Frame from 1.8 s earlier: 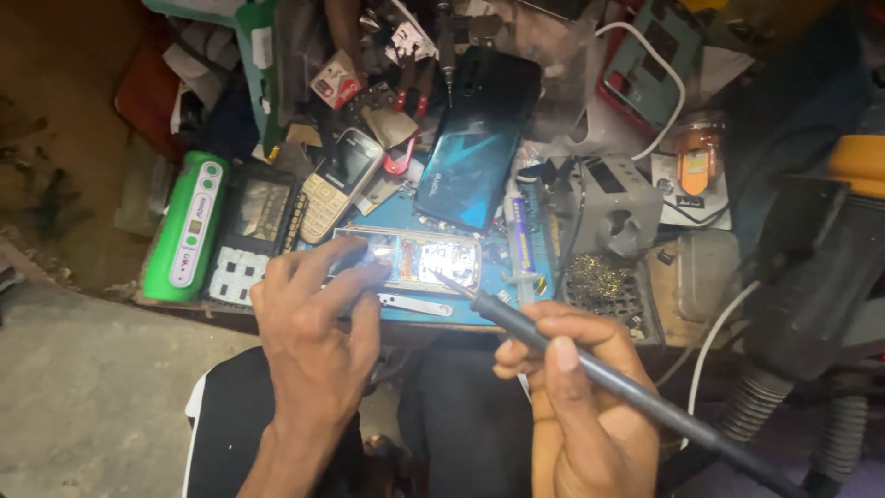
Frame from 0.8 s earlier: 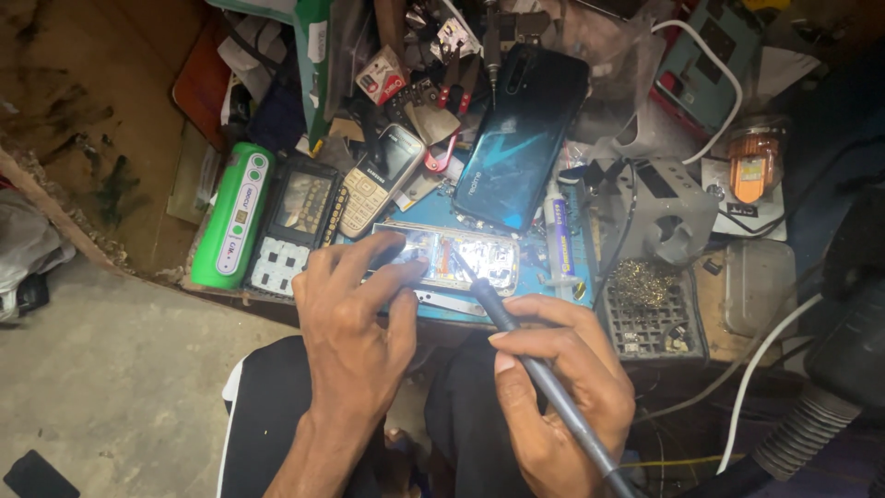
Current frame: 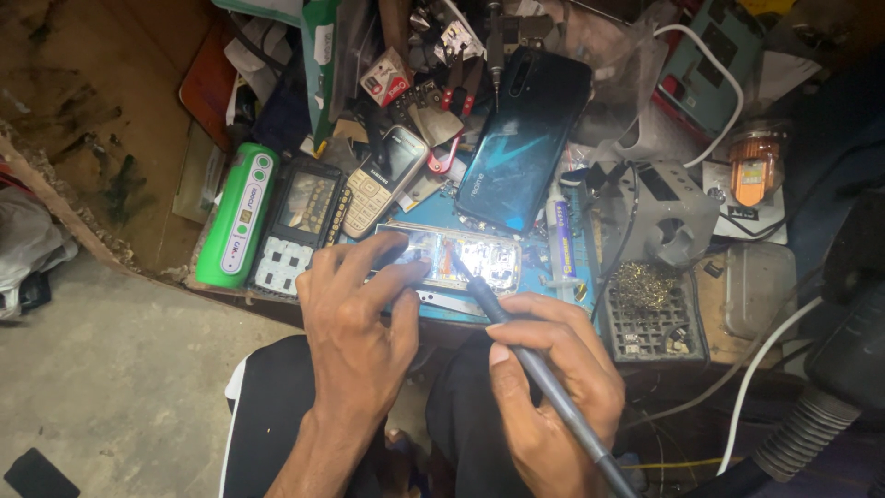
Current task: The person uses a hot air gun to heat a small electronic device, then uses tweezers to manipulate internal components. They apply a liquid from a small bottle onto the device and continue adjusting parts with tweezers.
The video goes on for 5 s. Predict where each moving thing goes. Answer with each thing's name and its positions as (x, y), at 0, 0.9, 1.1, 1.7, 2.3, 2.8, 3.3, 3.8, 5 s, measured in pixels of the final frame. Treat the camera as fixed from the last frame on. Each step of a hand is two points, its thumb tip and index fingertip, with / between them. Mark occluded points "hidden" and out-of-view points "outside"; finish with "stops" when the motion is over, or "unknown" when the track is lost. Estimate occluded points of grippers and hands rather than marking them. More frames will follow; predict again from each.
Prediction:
soldering iron: (539, 371) (543, 365) (541, 367) (542, 369) (539, 373) (542, 372) (538, 383) (548, 383) (558, 374)

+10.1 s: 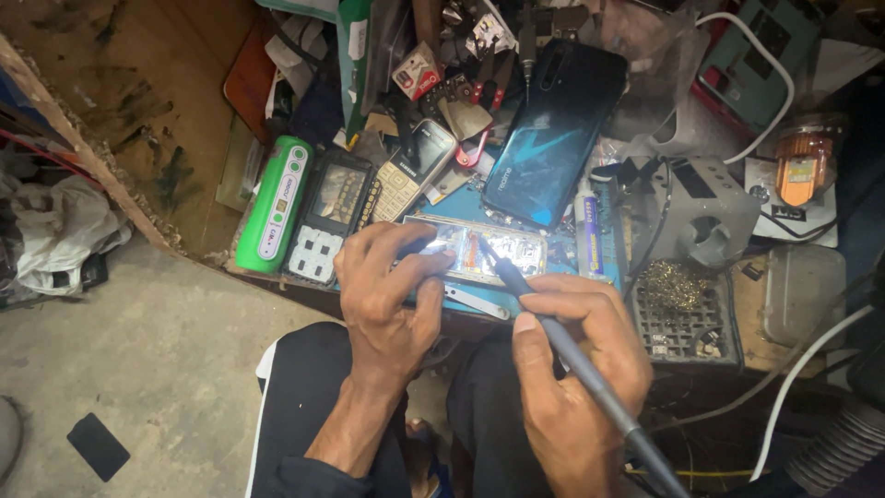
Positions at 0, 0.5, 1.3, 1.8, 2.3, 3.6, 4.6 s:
soldering iron: (575, 360) (583, 361) (588, 370) (585, 373) (588, 379) (655, 399) (783, 388)
right hand: (526, 318)/(533, 304) (531, 319)/(539, 305) (532, 328)/(539, 315) (532, 339)/(536, 323) (533, 342)/(540, 325) (624, 371)/(632, 360) (726, 331)/(751, 318)

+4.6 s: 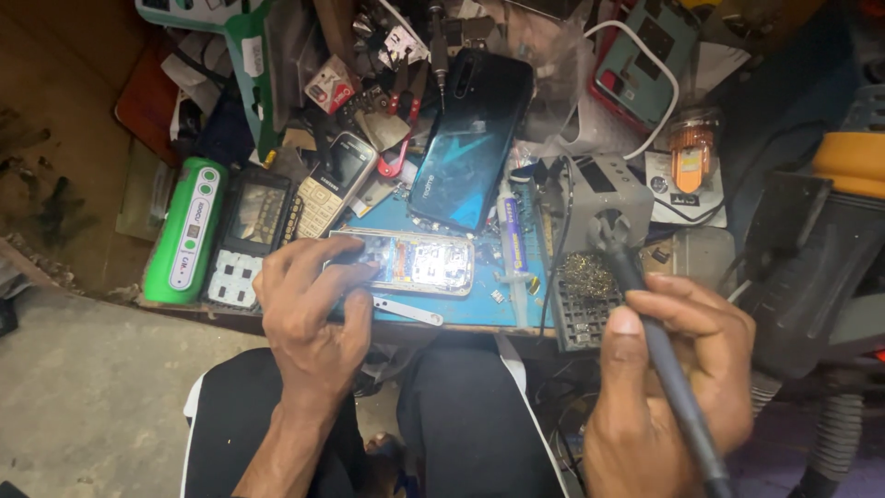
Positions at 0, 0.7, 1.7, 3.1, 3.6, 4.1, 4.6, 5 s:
soldering iron: (664, 362) (654, 341) (655, 344) (648, 336) stops
metal tweezers: (402, 310) (402, 310) (402, 310) (402, 310) (392, 311) (417, 336) (473, 329) (459, 292)
right hand: (623, 316)/(642, 301) (608, 274)/(638, 261) (613, 323)/(647, 295) (419, 333)/(416, 308) (414, 328)/(404, 315) (473, 362)/(457, 340) (518, 322)/(525, 301) (478, 278)/(493, 246)

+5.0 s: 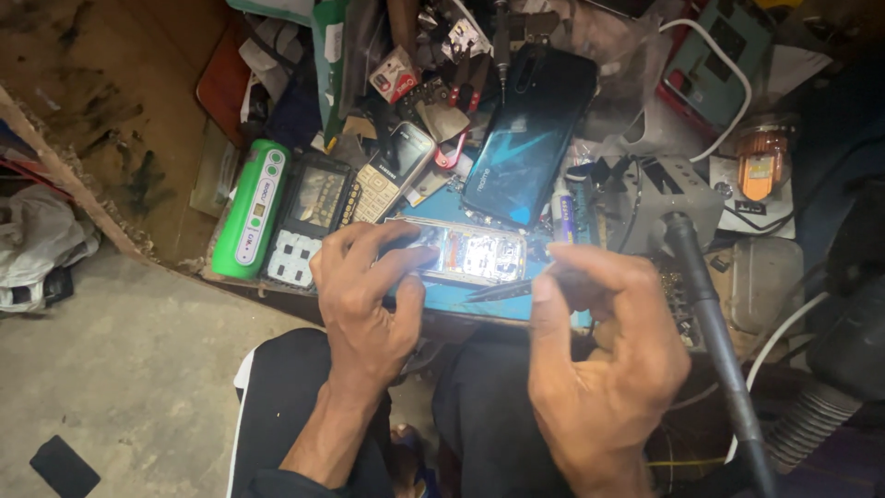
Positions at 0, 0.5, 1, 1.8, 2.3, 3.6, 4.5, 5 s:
metal tweezers: (514, 289) (533, 339) (555, 349) (527, 344) (520, 346) stops
left hand: (412, 278)/(428, 253) (414, 281)/(427, 257) (414, 282)/(427, 258) (417, 282)/(428, 258) (416, 282)/(430, 258) (424, 284)/(443, 269) stops
right hand: (543, 275)/(564, 243) (476, 319)/(481, 313) (500, 326)/(510, 314) (483, 312)/(492, 306) (479, 312)/(489, 306) stops

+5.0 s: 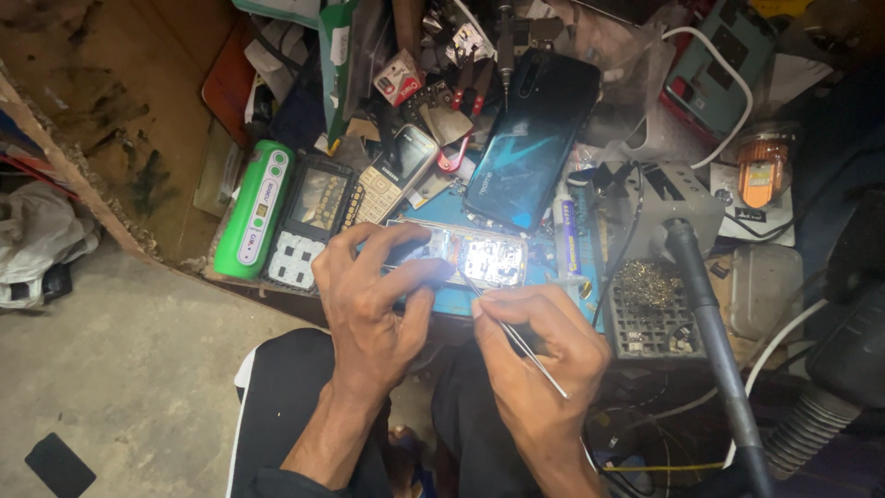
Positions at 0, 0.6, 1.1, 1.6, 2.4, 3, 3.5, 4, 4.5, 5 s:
metal tweezers: (519, 342) (524, 338) (523, 331) (519, 316) (520, 312) (516, 339) stops
left hand: (427, 283)/(449, 268) (429, 283)/(449, 268) (430, 281)/(450, 266) (429, 282)/(446, 268) (427, 284)/(446, 267) (414, 284)/(423, 251) (373, 268)/(368, 240) (375, 266)/(368, 240) (380, 257)/(372, 237) (384, 256)/(372, 235)
right hand: (482, 310)/(489, 304) (483, 309)/(490, 301) (484, 300)/(491, 292) (484, 288)/(488, 276) (487, 284)/(493, 272) (481, 306)/(491, 300) stops

